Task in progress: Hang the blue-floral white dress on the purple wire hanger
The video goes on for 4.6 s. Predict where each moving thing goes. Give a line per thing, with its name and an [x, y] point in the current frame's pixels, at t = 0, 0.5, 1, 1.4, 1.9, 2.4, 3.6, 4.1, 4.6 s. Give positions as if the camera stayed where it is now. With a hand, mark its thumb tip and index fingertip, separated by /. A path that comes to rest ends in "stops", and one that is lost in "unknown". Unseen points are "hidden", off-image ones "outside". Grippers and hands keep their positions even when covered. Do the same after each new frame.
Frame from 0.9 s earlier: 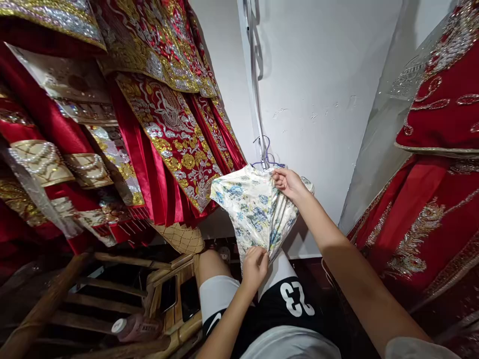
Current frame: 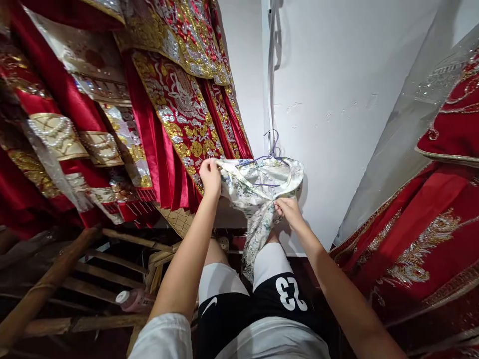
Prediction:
blue-floral white dress: [259, 199] [261, 226] [275, 256] [279, 250] [272, 243] [257, 216] [275, 212] [271, 209] [273, 205]
purple wire hanger: [269, 168] [269, 168] [269, 168] [269, 168] [269, 168] [269, 168] [269, 168] [276, 161] [283, 156]
left hand: [217, 156]/[221, 159] [220, 220]/[226, 217] [283, 234]/[287, 236] [270, 233]/[273, 236] [275, 222]/[277, 219] [232, 213]/[225, 216] [239, 173]/[249, 169] [239, 159]/[237, 159] [239, 157]/[235, 157]
right hand: [272, 200]/[274, 208] [276, 242]/[283, 250] [284, 213]/[269, 222] [274, 221]/[279, 218] [271, 212]/[270, 209] [280, 176]/[280, 180] [313, 180]/[320, 172] unknown

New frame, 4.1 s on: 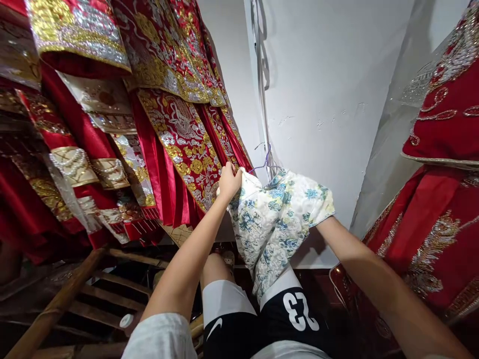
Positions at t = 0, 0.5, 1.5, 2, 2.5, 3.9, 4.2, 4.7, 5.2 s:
blue-floral white dress: [272, 219] [274, 216] [250, 245] [251, 231] [251, 221] [261, 223] [258, 226] [255, 225] [255, 224]
purple wire hanger: [270, 176] [274, 170] [265, 179] [262, 175] [258, 172] stops
left hand: [239, 172]/[237, 173] [239, 170]/[235, 170] [270, 170]/[272, 177] unknown

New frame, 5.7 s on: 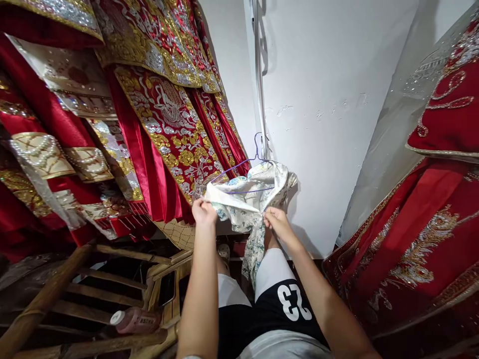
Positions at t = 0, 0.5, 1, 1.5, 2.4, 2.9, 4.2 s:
blue-floral white dress: [253, 209] [267, 231] [265, 247] [272, 280] [265, 221] [263, 223] [263, 207]
left hand: [206, 193]/[207, 190] [238, 225]/[238, 230] [279, 247]/[283, 256] unknown
right hand: [264, 214]/[267, 220] [276, 245]/[279, 252] [266, 212]/[263, 223] [268, 276]/[269, 274] [285, 188]/[290, 195] [293, 190]/[293, 167] unknown

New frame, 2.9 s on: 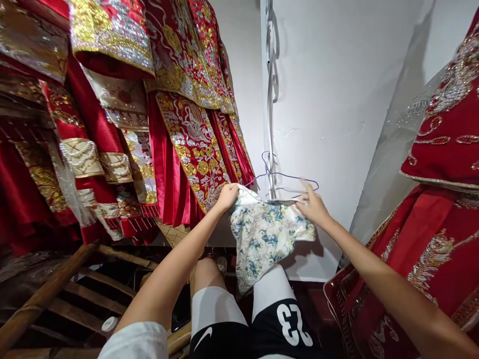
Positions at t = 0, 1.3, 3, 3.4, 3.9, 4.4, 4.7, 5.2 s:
blue-floral white dress: [266, 232] [266, 217] [251, 224] [257, 220] [261, 225] [262, 227] [262, 227] [258, 227]
purple wire hanger: [277, 184] hidden [268, 188] [266, 182] [271, 187] stops
left hand: [239, 187]/[237, 192] [237, 177]/[238, 183] [233, 207]/[244, 208] [257, 244]/[248, 232] [264, 265]/[258, 250] [268, 267]/[262, 252] [268, 268]/[262, 252] [250, 257]/[233, 243]

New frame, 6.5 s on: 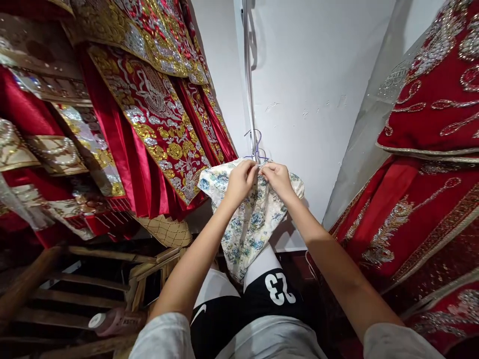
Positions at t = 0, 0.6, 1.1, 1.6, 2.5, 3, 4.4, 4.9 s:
blue-floral white dress: [251, 211] [248, 207] [257, 240] [257, 251] [245, 215] [250, 214] [249, 215] [247, 220]
purple wire hanger: [255, 158] [255, 158] [255, 158] [255, 158] [255, 158] [255, 158] [260, 170] [256, 172]
left hand: [257, 168]/[260, 168] [195, 191]/[195, 199] [238, 217]/[241, 223] [261, 201]/[266, 192] [215, 201]/[211, 201] [207, 188]/[208, 188] [193, 180]/[202, 172] [204, 173]/[216, 164]
right hand: [262, 169]/[261, 175] [260, 224]/[260, 233] [262, 230]/[261, 240] unknown

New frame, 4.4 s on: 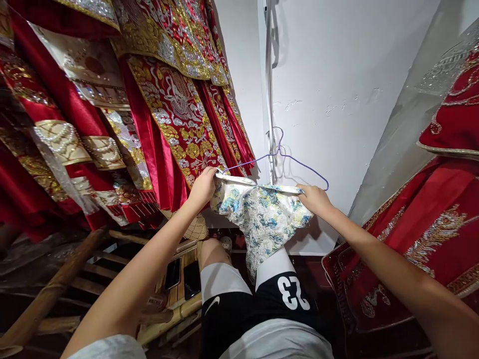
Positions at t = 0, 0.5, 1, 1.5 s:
blue-floral white dress: [263, 214] [261, 219] [265, 215] [259, 237]
left hand: [211, 178]/[219, 170] [222, 171]/[233, 163] [227, 180]/[236, 181] [228, 183]/[233, 184]
right hand: [302, 197]/[295, 197] [290, 198]/[287, 202] [299, 185]/[308, 161] [272, 209]/[258, 210]

